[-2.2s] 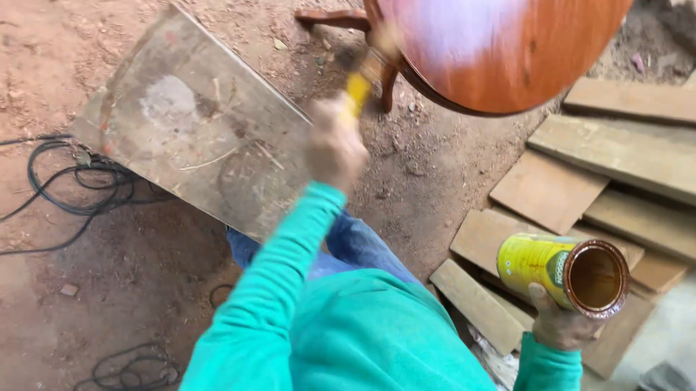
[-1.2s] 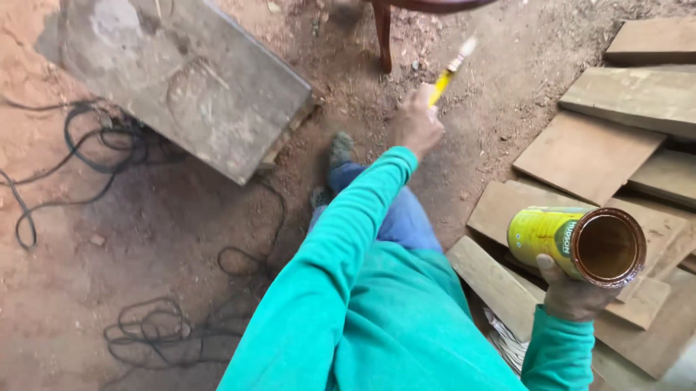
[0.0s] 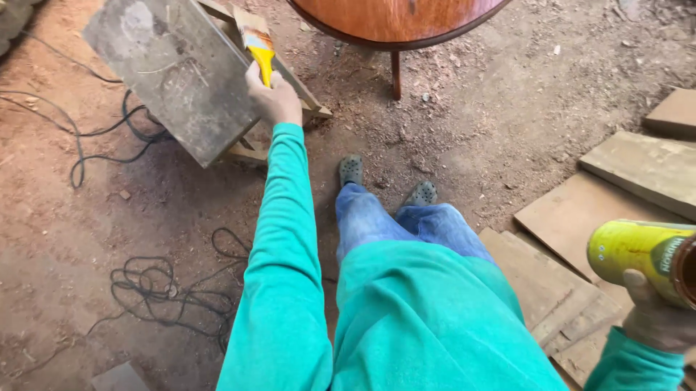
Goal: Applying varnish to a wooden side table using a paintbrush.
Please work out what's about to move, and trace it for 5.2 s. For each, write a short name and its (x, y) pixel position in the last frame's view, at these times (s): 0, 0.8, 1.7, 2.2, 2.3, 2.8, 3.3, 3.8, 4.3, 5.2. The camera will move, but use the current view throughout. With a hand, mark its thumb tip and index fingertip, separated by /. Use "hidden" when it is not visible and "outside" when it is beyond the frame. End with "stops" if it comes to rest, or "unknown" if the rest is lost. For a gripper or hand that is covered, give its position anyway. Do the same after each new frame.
yellow-handled paintbrush: (261, 54) (377, 79) (509, 43) (462, 67) (524, 39) (442, 68) (457, 70) outside outside (545, 21)
open yellow varnish can: (650, 258) (674, 260) outside outside outside outside outside outside outside outside
left hand: (288, 76)/(280, 61) (387, 101)/(366, 88) (494, 71)/(500, 75) (466, 86)/(468, 82) (518, 70)/(514, 69) (452, 85)/(455, 84) (487, 76)/(487, 75) (583, 14)/(587, 21) (606, 3)/(612, 5) (527, 29)/(527, 25)
right hand: (625, 265)/(671, 234) (641, 266)/outside outside outside outside outside outside outside outside outside

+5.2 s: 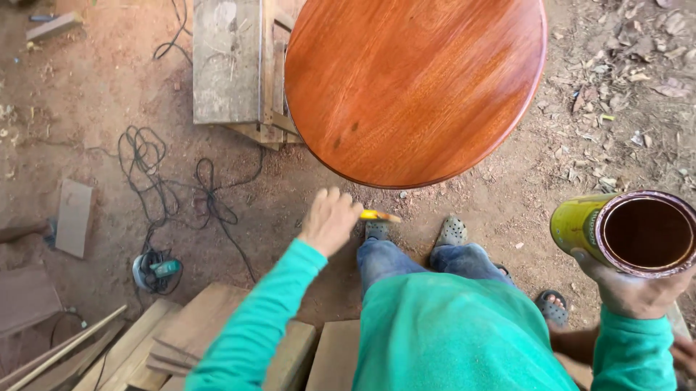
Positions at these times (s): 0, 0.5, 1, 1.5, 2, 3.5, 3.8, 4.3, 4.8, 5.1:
yellow-handled paintbrush: (369, 215) (397, 143) (393, 129) (360, 205) (410, 213) (472, 141) (410, 200) (449, 204) (432, 205) (442, 202)
open yellow varnish can: (623, 231) (569, 324) (548, 301) (556, 258) (512, 293) (497, 334) (497, 336) (496, 338) (497, 338) (505, 354)
left hand: (354, 210)/(355, 208) (401, 126)/(386, 127) (379, 147)/(370, 140) (349, 214)/(355, 220) (391, 221)/(400, 226) (458, 158)/(463, 154) (421, 229)/(422, 226) (443, 223)/(441, 226) (426, 199)/(432, 197) (480, 157)/(481, 163)
right hand: (585, 254)/(653, 216) (520, 315)/(628, 318) (502, 305)/(594, 300) (506, 279)/(597, 258) (474, 298)/(557, 287) (457, 321)/(533, 338) (455, 323)/(530, 342) (455, 327)/(530, 349) (459, 329)/(532, 352) (462, 346)/(541, 371)

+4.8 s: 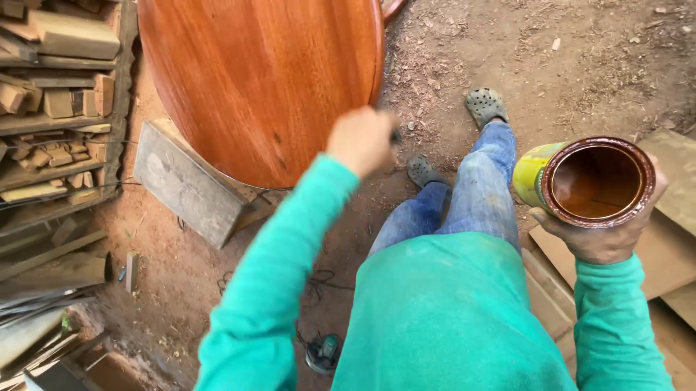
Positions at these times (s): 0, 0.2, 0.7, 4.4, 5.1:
yellow-handled paintbrush: (393, 133) (397, 121) (407, 94) (335, 251) (245, 190)
open yellow varnish can: (584, 180) (614, 186) (687, 150) (446, 310) (400, 346)
left hand: (382, 135)/(385, 127) (380, 48)/(389, 50) (379, 110)/(388, 112) (338, 275)/(334, 258) (243, 188)/(243, 180)
right hand: (540, 208)/(638, 158) (560, 221)/(675, 165) (609, 184)/outside (446, 320)/(468, 297) (382, 341)/(417, 342)

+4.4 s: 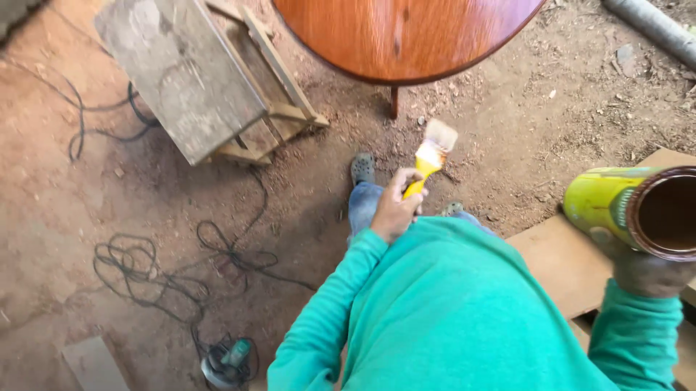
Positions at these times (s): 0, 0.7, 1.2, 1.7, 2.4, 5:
yellow-handled paintbrush: (427, 165) (371, 38) (392, 14) outside outside outside
open yellow varnish can: (636, 209) (570, 250) (566, 250) (562, 224) (647, 98) (635, 94)
left hand: (420, 196)/(421, 175) (371, 34)/(376, 23) (400, 25)/(394, 29) outside outside outside
right hand: (628, 223)/outside (529, 250)/(607, 239) (532, 248)/(601, 242) (514, 227)/(596, 214) (582, 129)/outside (604, 101)/(637, 61)

